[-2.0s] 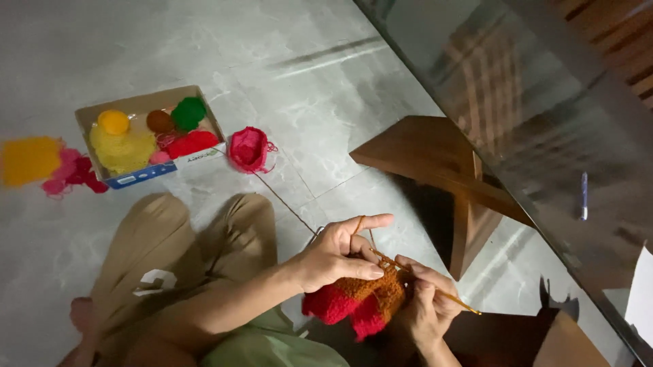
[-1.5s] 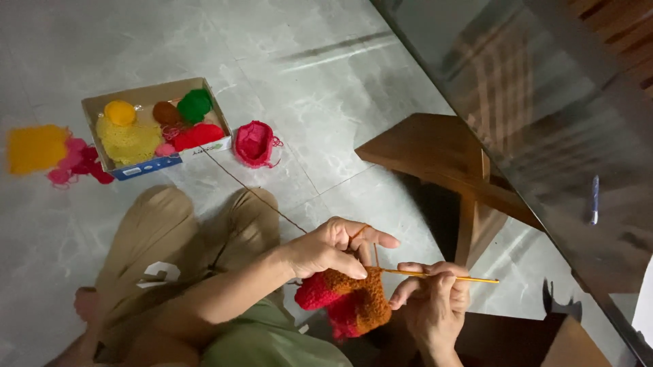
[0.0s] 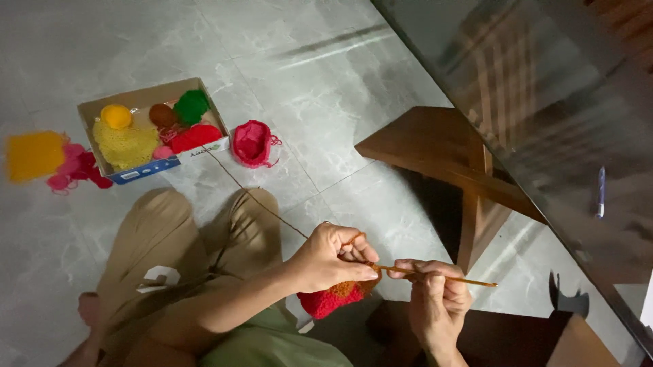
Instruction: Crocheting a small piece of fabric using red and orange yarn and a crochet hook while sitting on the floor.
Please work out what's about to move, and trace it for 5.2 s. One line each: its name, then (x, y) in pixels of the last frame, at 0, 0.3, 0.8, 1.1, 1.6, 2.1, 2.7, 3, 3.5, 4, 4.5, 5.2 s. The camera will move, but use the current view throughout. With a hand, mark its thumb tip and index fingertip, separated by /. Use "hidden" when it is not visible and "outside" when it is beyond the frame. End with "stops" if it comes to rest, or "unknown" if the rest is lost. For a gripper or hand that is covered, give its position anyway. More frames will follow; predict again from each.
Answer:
gold crochet hook: (435, 276) (440, 277) (436, 282) (437, 282) (437, 283) (421, 274) (444, 276) (438, 273) (441, 276) (438, 272) (415, 280) (440, 273)
red and orange crocheted piece: (339, 291) (339, 291) (341, 293) (342, 293) (342, 294) (361, 302) (369, 303) (376, 306) (396, 309) (390, 312) (350, 298) (369, 303)
left hand: (372, 276)/(371, 265) (373, 276)/(369, 266) (375, 277)/(371, 266) (374, 278)/(371, 266) (375, 278)/(371, 267) (381, 280)/(377, 194) (365, 247)/(369, 250) (358, 233)/(385, 197) (351, 223)/(376, 211) (365, 282)/(395, 205) (386, 287)/(387, 204) (372, 276)/(395, 242)
right hand: (435, 274)/(420, 268) (437, 274)/(425, 269) (430, 280)/(418, 272) (433, 281)/(423, 275) (431, 282)/(421, 276) (419, 271)/(406, 263) (450, 277)/(435, 267) (451, 274)/(431, 268) (456, 276)/(434, 273) (451, 271)/(429, 268) (407, 273)/(408, 265) (447, 271)/(432, 270)

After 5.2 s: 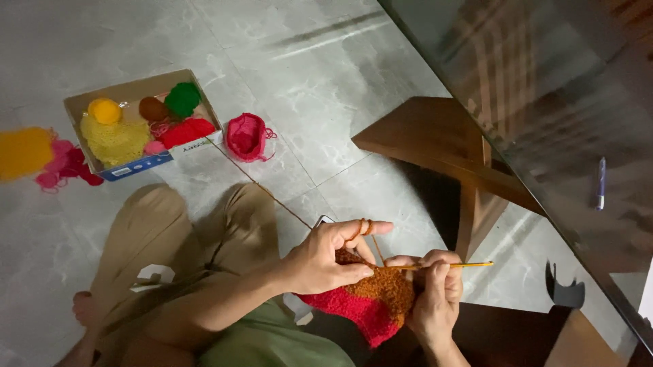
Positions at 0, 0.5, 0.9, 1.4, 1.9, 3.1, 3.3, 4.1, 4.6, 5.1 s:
gold crochet hook: (434, 266) (397, 307) (432, 310) (420, 283) hidden (443, 304) (441, 302) (453, 282) (422, 289) (422, 292)
red and orange crocheted piece: (362, 299) (358, 286) (341, 300) (351, 303) (353, 297) (358, 301) (358, 303) (360, 310) (350, 307) (350, 308)
left hand: (365, 272)/(388, 237) (368, 268)/(385, 220) (366, 274)/(381, 245) (375, 278)/(388, 252) (381, 274)/(367, 263) (375, 272)/(387, 239) (380, 275)/(391, 240) (374, 281)/(373, 258) (389, 279)/(375, 196) (375, 291)/(398, 219)
right hand: (441, 264)/(426, 264) (385, 278)/(390, 278) (426, 313)/(415, 300) (418, 281)/(412, 276) (402, 292)/(403, 284) (433, 300)/(432, 289) (434, 294)/(430, 289) (463, 277)/(449, 280) (413, 288)/(411, 278) (415, 294)/(414, 286)

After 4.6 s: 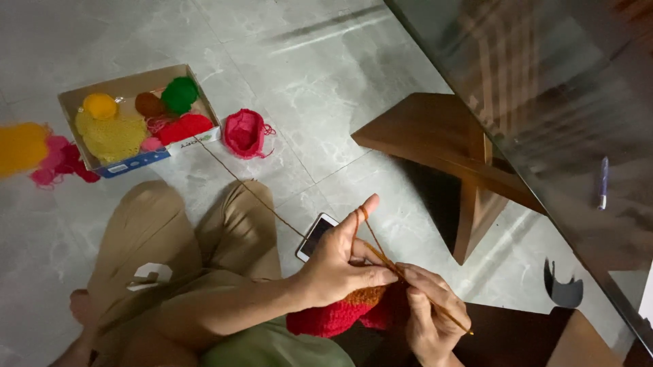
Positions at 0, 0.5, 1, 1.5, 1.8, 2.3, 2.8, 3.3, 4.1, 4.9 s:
gold crochet hook: (420, 291) (420, 294) (438, 279) (442, 274) (424, 270) (427, 272) (430, 273) (440, 277) (405, 296) (420, 294)
red and orange crocheted piece: (349, 308) (349, 309) (330, 301) (332, 297) (333, 304) (342, 290) (359, 299) (364, 299) (352, 300) (344, 309)
left hand: (388, 281)/(375, 197) (374, 293)/(398, 220) (351, 288)/(394, 242) (367, 290)/(397, 227) (367, 286)/(395, 233) (364, 278)/(380, 223) (366, 276)/(378, 255) (357, 271)/(367, 267) (366, 279)/(389, 242) (378, 281)/(381, 206)
right hand: (411, 289)/(410, 279) (414, 296)/(413, 288) (449, 277)/(435, 276) (451, 273)/(437, 269) (441, 266)/(427, 263) (399, 275)/(403, 271) (441, 273)/(429, 269) (442, 278)/(431, 272) (406, 302)/(406, 301) (415, 293)/(412, 284)

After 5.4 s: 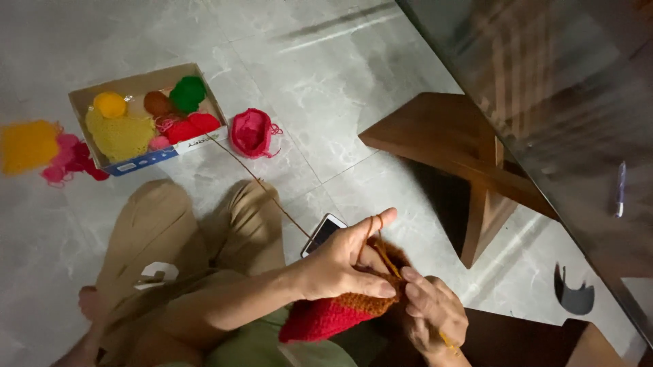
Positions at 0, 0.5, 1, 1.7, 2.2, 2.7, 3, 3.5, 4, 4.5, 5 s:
gold crochet hook: (416, 300) (452, 287) (440, 294) (458, 300) (476, 287) (441, 299) (428, 284) (429, 284) (413, 275) (405, 275) (440, 294)
red and orange crocheted piece: (347, 307) (365, 309) (361, 307) (372, 298) (384, 300) (375, 307) (370, 300) (381, 307) (366, 309) (350, 302) (372, 302)
left hand: (384, 293)/(393, 212) (381, 275)/(399, 215) (403, 281)/(395, 204) (409, 281)/(434, 219) (404, 272)/(428, 229) (413, 280)/(403, 202) (404, 276)/(402, 212) (410, 276)/(409, 227) (395, 270)/(377, 210) (381, 269)/(371, 197) (391, 272)/(396, 214)
right hand: (414, 295)/(412, 288) (464, 286)/(450, 284) (435, 294)/(428, 286) (458, 304)/(450, 290) (492, 288)/(475, 283) (424, 283)/(427, 273) (419, 284)/(422, 271) (420, 280)/(422, 271) (399, 274)/(408, 262) (395, 279)/(400, 269) (426, 286)/(427, 275)

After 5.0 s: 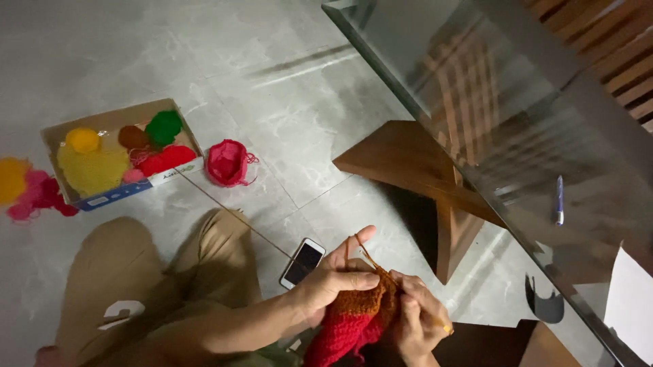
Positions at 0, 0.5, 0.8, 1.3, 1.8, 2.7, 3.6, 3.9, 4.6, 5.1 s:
gold crochet hook: (417, 303) (404, 279) (405, 278) (409, 288) (403, 279) (414, 295) (403, 284) (407, 288) (417, 300) (394, 294)
red and orange crocheted piece: (354, 316) (353, 300) (342, 303) (337, 307) (338, 310) (325, 316) (337, 314) (340, 325) (318, 306) (341, 332)
left hand: (370, 283)/(373, 229) (363, 281)/(367, 228) (359, 284)/(366, 229) (362, 289)/(369, 226) (357, 294)/(369, 219) (343, 296)/(378, 240) (371, 286)/(362, 221) (373, 290)/(370, 233) (347, 290)/(376, 241) (379, 297)/(377, 227)
right hand: (404, 297)/(405, 285) (421, 280)/(413, 274) (422, 282)/(413, 273) (412, 289)/(408, 282) (421, 280)/(415, 272) (427, 294)/(420, 290) (407, 288)/(404, 278) (383, 294)/(383, 284) (420, 305)/(413, 295) (392, 296)/(392, 289)

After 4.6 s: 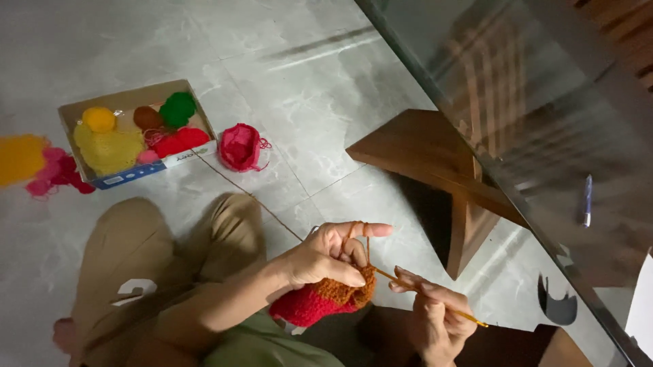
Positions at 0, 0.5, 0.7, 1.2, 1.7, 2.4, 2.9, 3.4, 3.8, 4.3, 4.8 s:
gold crochet hook: (428, 296) (405, 288) (406, 292) (430, 292) (418, 277) (417, 290) (427, 276) (437, 285) (439, 282) (434, 307) (420, 330)
red and orange crocheted piece: (326, 297) (349, 324) (351, 320) (323, 295) (353, 310) (348, 307) (355, 310) (356, 304) (354, 307) (351, 306) (344, 310)
left hand: (356, 282)/(388, 234) (389, 291)/(390, 220) (386, 294)/(390, 221) (345, 282)/(389, 250) (386, 300)/(407, 233) (379, 295)/(380, 205) (373, 291)/(390, 219) (367, 280)/(390, 223) (366, 282)/(390, 228) (369, 282)/(392, 232) (371, 286)/(388, 230)
right hand: (431, 301)/(425, 291) (402, 290)/(403, 283) (399, 295)/(400, 288) (438, 295)/(430, 288) (420, 276)/(409, 272) (405, 285)/(412, 281) (447, 275)/(431, 271) (449, 285)/(437, 283) (455, 280)/(442, 280) (437, 308)/(431, 303) (400, 318)/(406, 306)

